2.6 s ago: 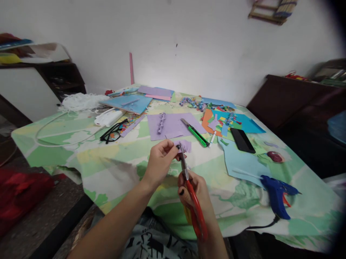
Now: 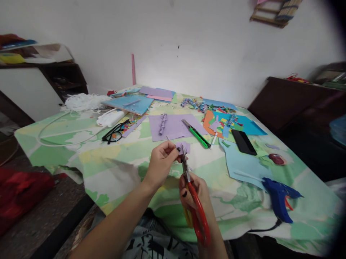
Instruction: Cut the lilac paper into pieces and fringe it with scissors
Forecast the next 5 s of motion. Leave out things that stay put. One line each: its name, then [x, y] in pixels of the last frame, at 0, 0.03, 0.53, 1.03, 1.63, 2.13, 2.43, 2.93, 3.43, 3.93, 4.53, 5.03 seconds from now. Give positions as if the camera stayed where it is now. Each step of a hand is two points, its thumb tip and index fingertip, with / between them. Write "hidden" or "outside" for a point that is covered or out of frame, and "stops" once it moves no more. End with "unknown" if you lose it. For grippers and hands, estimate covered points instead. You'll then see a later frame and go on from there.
right hand: [180, 190]/[185, 190] [180, 191]/[185, 190] [178, 191]/[184, 191] [189, 192]/[184, 190] [186, 193]/[185, 190] [181, 192]/[184, 190] [180, 191]/[184, 190] [180, 193]/[183, 190] [179, 193]/[183, 190] [175, 192]/[183, 191] [176, 192]/[183, 191] [182, 191]/[182, 189]

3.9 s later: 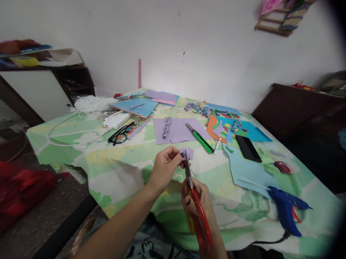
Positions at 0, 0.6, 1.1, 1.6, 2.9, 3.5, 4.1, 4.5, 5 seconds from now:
right hand: [180, 197]/[187, 196] [181, 197]/[187, 196] [187, 196]/[186, 194] [183, 199]/[187, 195] [182, 198]/[186, 194] [179, 196]/[187, 195] [176, 199]/[186, 196] [182, 197]/[185, 193] [178, 197]/[185, 194]

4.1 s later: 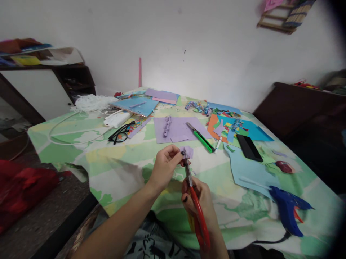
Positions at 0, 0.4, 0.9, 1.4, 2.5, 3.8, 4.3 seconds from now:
right hand: [177, 198]/[187, 195] [182, 196]/[185, 193] [179, 197]/[185, 194] [176, 199]/[186, 195] [186, 195]/[186, 195] [182, 197]/[185, 195] [181, 196]/[185, 195]

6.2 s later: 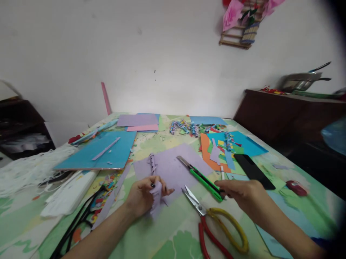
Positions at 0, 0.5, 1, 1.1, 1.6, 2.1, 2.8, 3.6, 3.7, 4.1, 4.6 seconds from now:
scissors with red and yellow handles: [210, 219] [210, 219] [210, 219] [210, 219] [210, 219] [210, 219] [210, 219] [205, 217] [204, 217] [199, 212] [206, 202]
small fringed lilac paper piece: [157, 194] [156, 193] [157, 197] [158, 197] [156, 211] [161, 206] [165, 205] [171, 198] [172, 198] [174, 194] [167, 194]
left hand: [154, 189]/[156, 188] [157, 187]/[157, 186] [157, 191]/[157, 189] [158, 192]/[157, 192] [159, 201]/[160, 201] [163, 197]/[164, 199] [169, 198]/[168, 198] [177, 193]/[173, 186] [178, 192]/[173, 186] [177, 185]/[175, 183] [170, 185]/[169, 186]
right hand: [229, 190]/[212, 189] [246, 171]/[255, 166] unknown

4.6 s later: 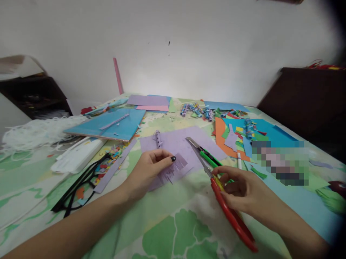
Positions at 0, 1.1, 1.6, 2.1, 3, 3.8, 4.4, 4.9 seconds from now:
scissors with red and yellow handles: [217, 186] [218, 202] [211, 204] [210, 203] [211, 205] [209, 204] stops
small fringed lilac paper piece: [173, 168] [164, 168] [166, 174] stops
left hand: [177, 158]/[175, 161] [171, 157]/[164, 161] [174, 162]/[167, 165] [172, 161]/[166, 163] [175, 163]/[168, 167] stops
right hand: [215, 195]/[210, 178] [230, 228]/[219, 213] [205, 229]/[208, 213] [204, 229]/[207, 213] [202, 230]/[210, 214] [199, 229]/[212, 217] [196, 226]/[211, 215] [193, 224]/[211, 214]

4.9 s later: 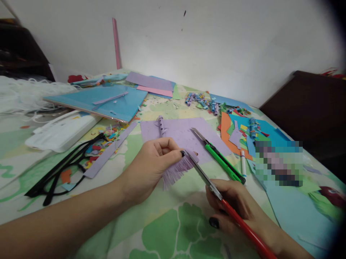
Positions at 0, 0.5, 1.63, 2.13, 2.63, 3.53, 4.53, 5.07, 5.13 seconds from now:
right hand: [207, 225]/[224, 213] [205, 223]/[224, 212] [204, 221]/[223, 214] [223, 234]/[222, 213] [233, 234]/[225, 213] [230, 229]/[214, 205] [218, 237]/[228, 216] [216, 233]/[226, 215] [215, 234]/[227, 215]

